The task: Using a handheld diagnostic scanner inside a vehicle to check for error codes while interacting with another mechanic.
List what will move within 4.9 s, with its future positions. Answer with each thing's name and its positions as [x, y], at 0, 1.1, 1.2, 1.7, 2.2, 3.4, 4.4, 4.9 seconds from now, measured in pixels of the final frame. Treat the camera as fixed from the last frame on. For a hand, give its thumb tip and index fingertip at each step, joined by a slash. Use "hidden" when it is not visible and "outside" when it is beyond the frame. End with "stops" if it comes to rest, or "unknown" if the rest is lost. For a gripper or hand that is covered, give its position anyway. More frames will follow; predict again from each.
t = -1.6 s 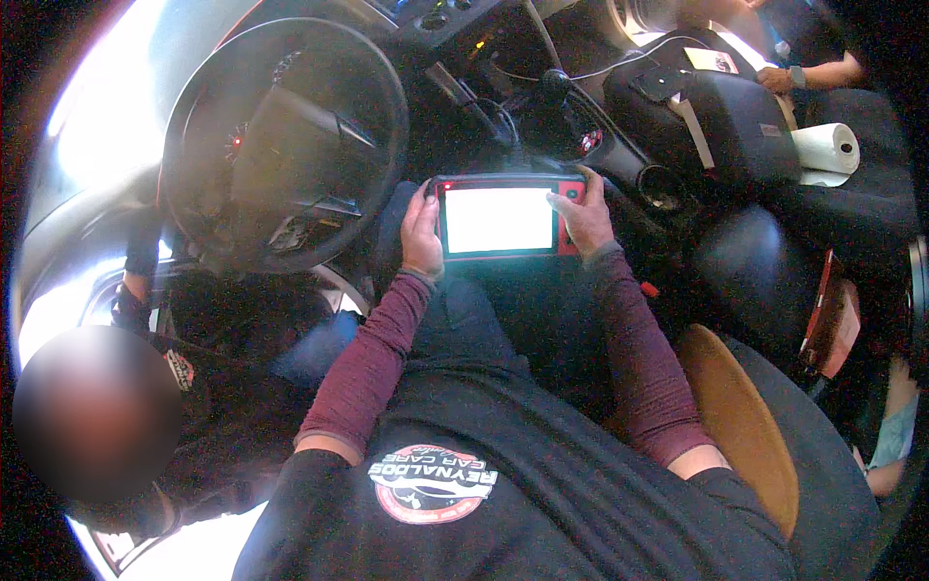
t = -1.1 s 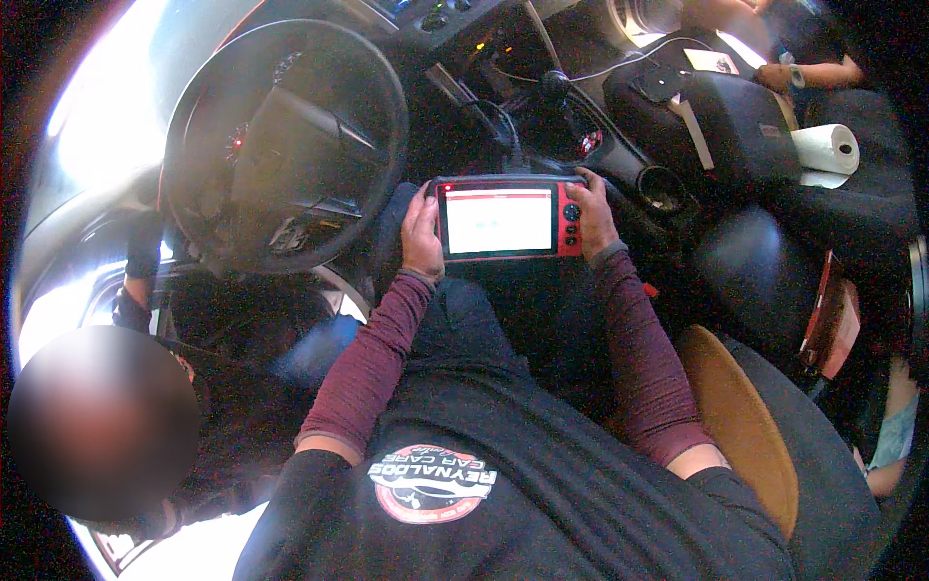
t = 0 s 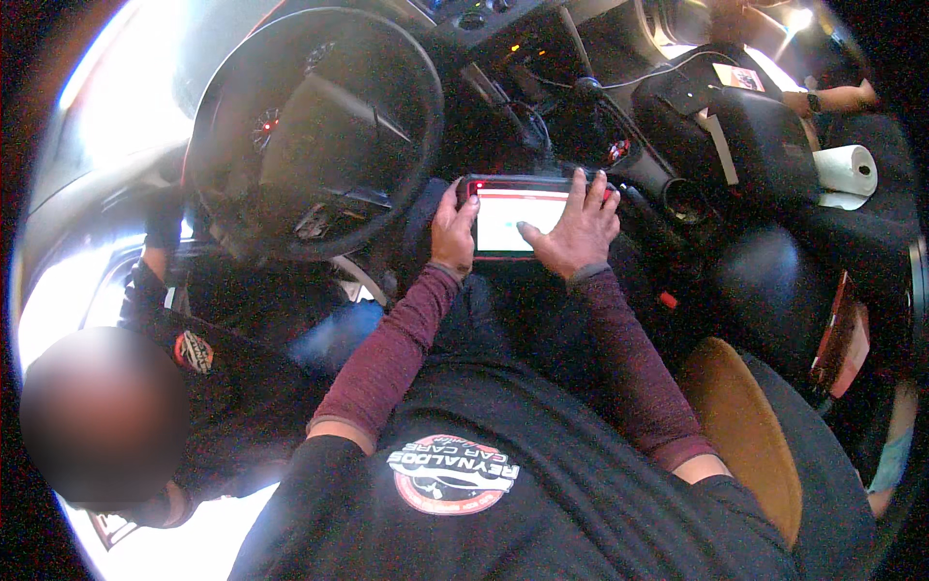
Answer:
right hand: [526, 226]/[583, 171] [568, 202]/[607, 168] stops

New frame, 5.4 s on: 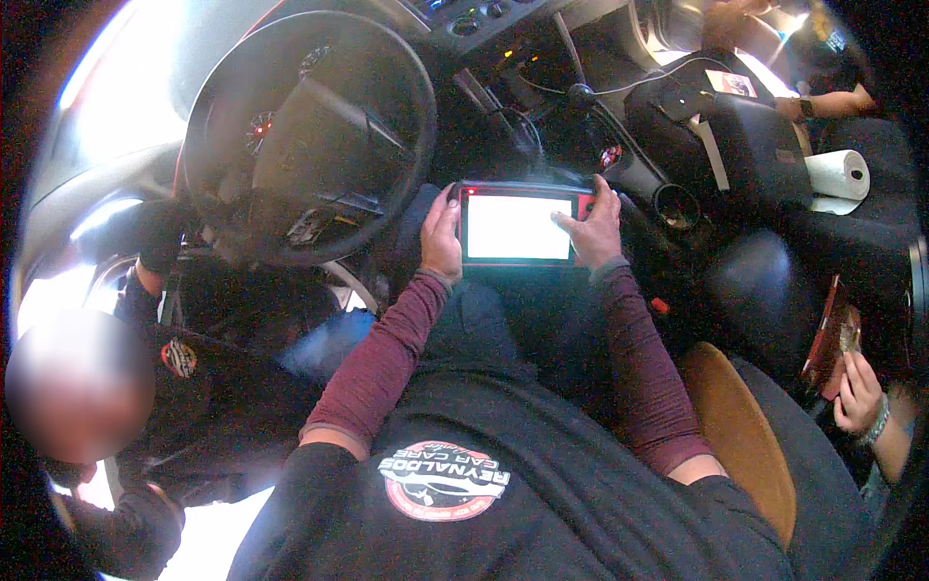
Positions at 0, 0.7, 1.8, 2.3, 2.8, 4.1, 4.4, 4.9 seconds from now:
right hand: [556, 212]/[601, 178] [570, 205]/[603, 178] [557, 237]/[589, 173] [557, 227]/[584, 175] [556, 230]/[582, 178] [557, 220]/[581, 177] [558, 219]/[581, 179] [567, 219]/[588, 178]

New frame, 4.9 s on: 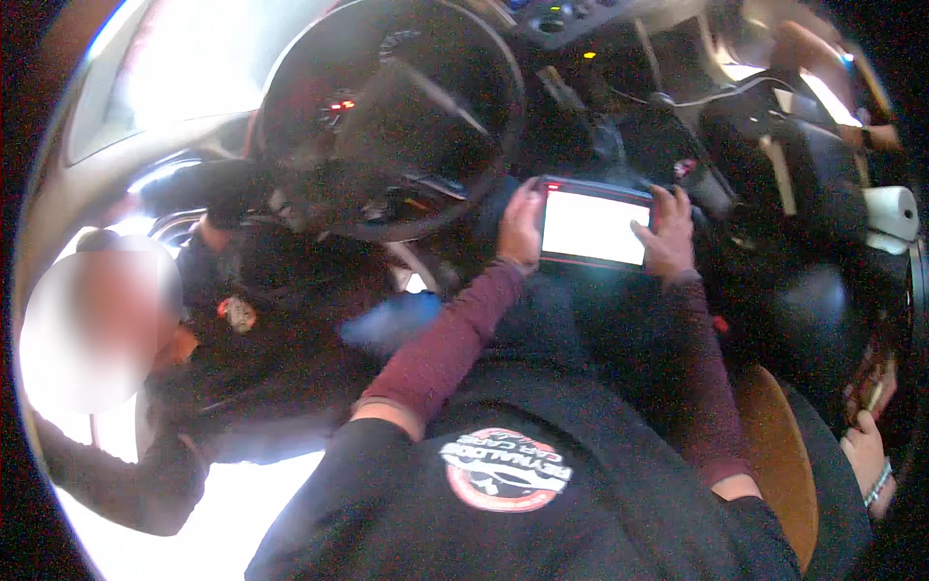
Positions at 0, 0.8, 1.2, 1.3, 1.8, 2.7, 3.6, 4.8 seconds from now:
right hand: [633, 224]/[656, 186] [630, 218]/[651, 184] [623, 225]/[649, 184] [623, 234]/[647, 184] [627, 228]/[649, 183] [626, 230]/[650, 185] [624, 241]/[647, 182] [619, 241]/[645, 184]

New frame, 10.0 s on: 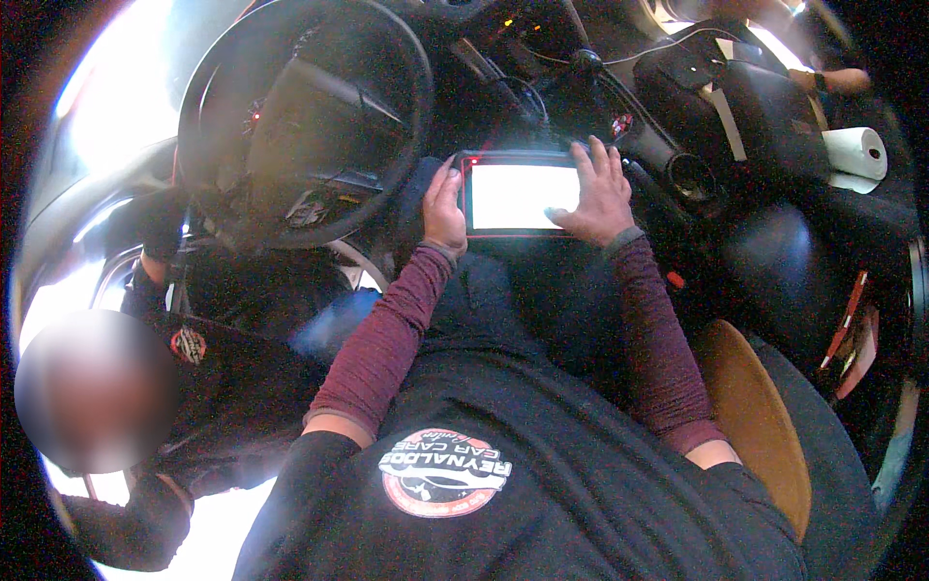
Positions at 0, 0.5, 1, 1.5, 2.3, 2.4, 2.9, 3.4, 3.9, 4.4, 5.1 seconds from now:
right hand: [553, 207]/[578, 144] [546, 228]/[577, 147] [540, 229]/[577, 146] [554, 219]/[576, 145] [558, 222]/[572, 145] [559, 222]/[572, 146] [557, 205]/[576, 148] [537, 198]/[574, 147] [551, 197]/[577, 148] [559, 199]/[571, 148] [564, 208]/[572, 148]

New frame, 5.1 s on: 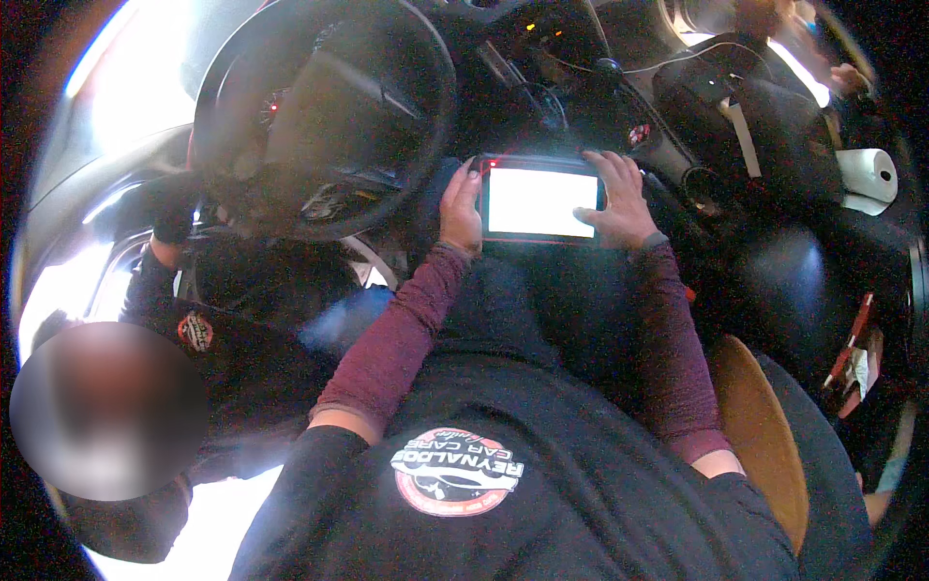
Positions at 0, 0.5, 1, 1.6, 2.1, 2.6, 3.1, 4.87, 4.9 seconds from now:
left hand: [473, 174]/[482, 156] [471, 176]/[481, 159] [492, 187]/[488, 161] [474, 173]/[483, 159] [475, 174]/[483, 158] [484, 188]/[482, 162] stops

